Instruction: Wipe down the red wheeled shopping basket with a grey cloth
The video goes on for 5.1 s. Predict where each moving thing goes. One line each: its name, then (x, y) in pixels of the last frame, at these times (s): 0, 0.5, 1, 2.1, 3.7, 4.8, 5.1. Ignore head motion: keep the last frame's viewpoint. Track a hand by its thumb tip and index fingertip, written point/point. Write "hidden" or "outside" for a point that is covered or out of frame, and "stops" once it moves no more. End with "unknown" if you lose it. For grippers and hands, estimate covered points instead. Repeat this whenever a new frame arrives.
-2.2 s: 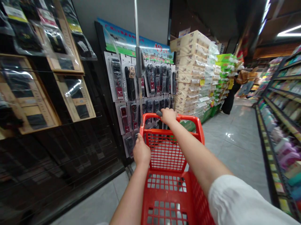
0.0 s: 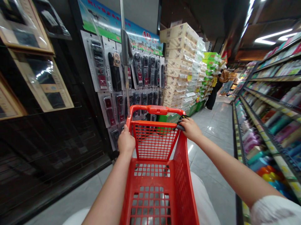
grey cloth: (182, 123) (179, 128) (162, 137) (153, 132) (131, 150) (130, 142) (124, 141)
left hand: (129, 134)/(126, 125) (128, 134)/(125, 125) (129, 132)/(126, 126) (128, 131)/(130, 125) (117, 134)/(125, 129) (115, 134)/(126, 130) (110, 137)/(125, 133)
right hand: (182, 128)/(179, 126) (179, 132)/(177, 132) (168, 138)/(160, 133) (149, 138)/(154, 128) (127, 150)/(126, 147) (126, 143)/(129, 139) (120, 141)/(121, 134)

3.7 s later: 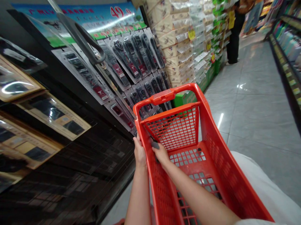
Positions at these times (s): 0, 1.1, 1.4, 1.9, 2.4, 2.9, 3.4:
grey cloth: (155, 145) (150, 140) (142, 142) (144, 159) (142, 147) (150, 140) (157, 149)
red wheeled shopping basket: (186, 156) (185, 158) (186, 158) (186, 160) (186, 163) (186, 162) (183, 160)
left hand: (134, 137)/(140, 129) (132, 138)/(141, 129) (129, 142)/(141, 133) (124, 145)/(141, 130) (127, 144)/(140, 130) (132, 138)/(140, 128) (133, 137)/(140, 127)
right hand: (151, 147)/(150, 144) (147, 143)/(147, 137) (138, 145)/(137, 137) (147, 168)/(138, 155) (148, 152)/(139, 144) (150, 145)/(145, 136) (155, 151)/(152, 149)

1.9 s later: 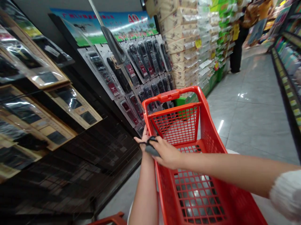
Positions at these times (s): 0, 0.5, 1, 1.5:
grey cloth: (151, 148) (149, 139) (156, 133) (160, 143)
left hand: (133, 135)/(147, 124) (135, 135)/(147, 124) (139, 131)/(146, 122) (141, 130)/(147, 121)
right hand: (154, 155)/(146, 144) (154, 143)/(147, 136) (155, 137)/(152, 129) (158, 145)/(156, 143)

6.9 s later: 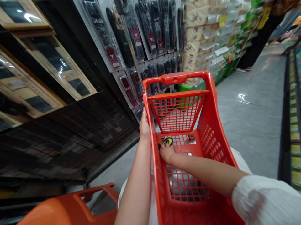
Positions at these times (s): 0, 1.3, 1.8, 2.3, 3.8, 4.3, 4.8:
grey cloth: (166, 144) (175, 138) (164, 142) (163, 144) (158, 107) (160, 127) (165, 118)
red wheeled shopping basket: (182, 144) (184, 142) (184, 143) (184, 144) (180, 137) (181, 139) (182, 139)
right hand: (163, 152)/(161, 152) (177, 145)/(173, 140) (167, 150)/(162, 145) (166, 151)/(161, 146) (158, 116)/(153, 115) (164, 133)/(163, 136) (169, 125)/(165, 127)

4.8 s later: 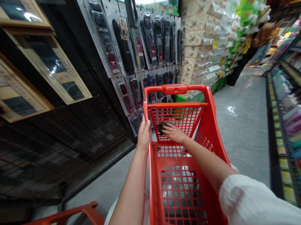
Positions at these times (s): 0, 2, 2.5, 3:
grey cloth: (162, 128) (188, 125) (180, 121) (170, 138)
red wheeled shopping basket: (181, 153) (181, 146) stops
right hand: (167, 136)/(162, 138) (182, 133)/(186, 123) (174, 124)/(181, 118) (172, 146)/(167, 139)

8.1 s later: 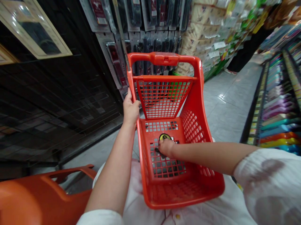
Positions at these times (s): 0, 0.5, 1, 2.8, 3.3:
grey cloth: hidden (181, 162) (158, 181) hidden (145, 144)
red wheeled shopping basket: (170, 130) (168, 127) (168, 126) (168, 125) (166, 125)
left hand: (141, 103)/(137, 83) (140, 101)/(133, 83) (139, 102)/(135, 85) (138, 103)/(133, 85) (136, 103)/(131, 85)

